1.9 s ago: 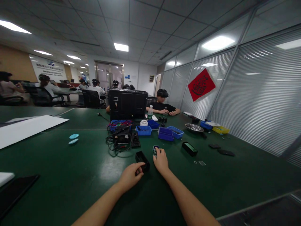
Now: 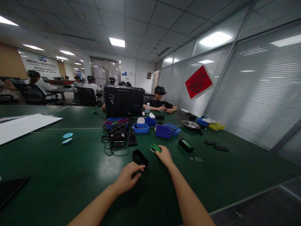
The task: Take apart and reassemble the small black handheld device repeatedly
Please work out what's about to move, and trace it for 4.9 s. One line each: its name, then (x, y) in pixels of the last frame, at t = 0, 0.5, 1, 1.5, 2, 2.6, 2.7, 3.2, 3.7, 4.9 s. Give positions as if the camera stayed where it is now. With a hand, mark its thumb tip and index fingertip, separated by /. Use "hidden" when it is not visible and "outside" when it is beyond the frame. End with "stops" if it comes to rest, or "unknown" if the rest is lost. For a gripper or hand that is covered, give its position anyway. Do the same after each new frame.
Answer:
black plastic device casing: (140, 159) (141, 159) (149, 165) (147, 168) (145, 163) (144, 165) (144, 165) (145, 164) (145, 163) (150, 152)
green circuit board with small screen: (156, 148) (155, 149) (149, 153) (149, 153) (150, 146) (145, 157) (145, 158) (145, 160) (144, 160) hidden
left hand: (139, 175)/(145, 166) (136, 165)/(134, 149) (142, 173)/(141, 152) (141, 174)/(144, 162) (139, 169)/(140, 158) (139, 170)/(140, 158) (139, 169)/(140, 158) (139, 169)/(140, 159) (138, 168)/(138, 154) (135, 162)/(136, 154)
right hand: (157, 151)/(158, 146) (155, 152)/(157, 147) (151, 157)/(150, 149) (150, 157)/(150, 151) (154, 149)/(152, 145) (149, 161)/(146, 155) (149, 162)/(146, 154) (148, 165)/(144, 157) (148, 168)/(144, 156) (151, 156)/(152, 147)

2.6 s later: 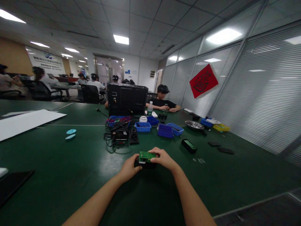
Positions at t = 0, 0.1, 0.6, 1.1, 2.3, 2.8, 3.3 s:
black plastic device casing: (146, 164) (146, 165) (146, 163) (146, 163) (152, 151) (139, 155) (138, 158)
left hand: (140, 169)/(142, 157) (140, 168)/(141, 157) (140, 169)/(141, 158) (139, 167)/(139, 153) (136, 161)/(137, 153) (133, 160)/(136, 153) (135, 156)/(134, 150)
right hand: (151, 161)/(148, 154) (151, 161)/(148, 154) (149, 165)/(146, 156) (149, 167)/(146, 156) (152, 156)/(153, 147) (137, 166)/(137, 153) (144, 157)/(140, 152)

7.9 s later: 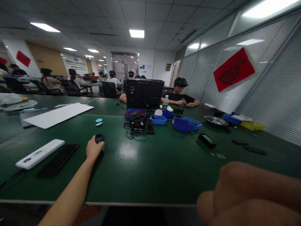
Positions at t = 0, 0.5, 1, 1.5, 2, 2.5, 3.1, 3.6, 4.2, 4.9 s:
black plastic device casing: (99, 140) (100, 140) (100, 140) (109, 140) (123, 142) (139, 143) (155, 145) (162, 143) (172, 141) (180, 136)

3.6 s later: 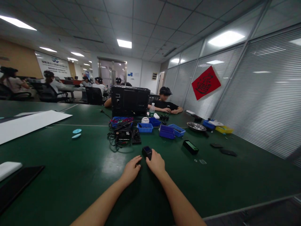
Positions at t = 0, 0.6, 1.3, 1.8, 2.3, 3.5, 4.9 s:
black plastic device casing: (148, 154) (158, 151) (165, 144) (165, 143) (145, 155) (151, 156) (151, 156)
green circuit board with small screen: hidden hidden (158, 154) (158, 154) (158, 154) (164, 150) (169, 150)
left hand: (138, 166)/(143, 158) (139, 166)/(143, 160) (139, 166)/(143, 162) (139, 167)/(143, 162) (139, 162)/(141, 149) (150, 165)/(151, 154) (148, 166)/(150, 155)
right hand: (148, 157)/(152, 150) (157, 153)/(163, 147) (166, 146)/(170, 141) (168, 144)/(169, 142) (145, 158)/(148, 155) (163, 155)/(165, 147) (172, 150)/(172, 150)

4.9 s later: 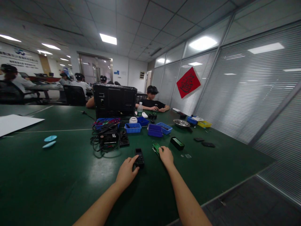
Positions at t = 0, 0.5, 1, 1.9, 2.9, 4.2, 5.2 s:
green circuit board with small screen: (157, 149) (158, 148) (158, 147) (158, 148) (156, 149) (143, 155) (143, 155)
left hand: (137, 168)/(138, 156) (145, 167)/(145, 157) (135, 159)/(136, 155) (129, 160)/(133, 150) (137, 164)/(131, 147) (138, 167)/(137, 156) (135, 162)/(134, 153)
right hand: (160, 148)/(161, 148) (158, 150)/(161, 146) (158, 150)/(161, 146) (158, 150)/(161, 146) (155, 152)/(157, 148) (148, 158)/(145, 152) (146, 161)/(146, 153)

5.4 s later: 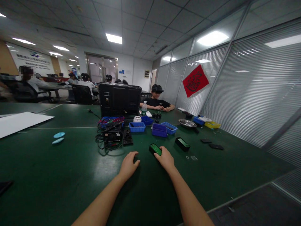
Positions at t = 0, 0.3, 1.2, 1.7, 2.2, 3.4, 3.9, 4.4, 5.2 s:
black plastic device casing: (156, 151) (158, 152) (154, 152) (151, 152) (145, 152) (135, 154) (129, 153) (121, 156) (83, 156)
green circuit board with small screen: (156, 149) (158, 149) (154, 150) (149, 153) hidden hidden hidden hidden hidden
left hand: (138, 161)/(138, 153) (138, 161)/(139, 153) (138, 161)/(139, 155) (138, 161)/(140, 156) (135, 158)/(137, 152) (139, 157)/(133, 146) (131, 157)/(125, 148) (123, 160)/(117, 151) (86, 157)/(76, 152)
right hand: (155, 154)/(159, 149) (159, 149)/(162, 146) (157, 152)/(159, 151) (153, 157)/(156, 148) (148, 157)/(146, 148) (140, 151)/(136, 153) (144, 154)/(141, 154) (149, 151)/(146, 152) (150, 151)/(146, 153)

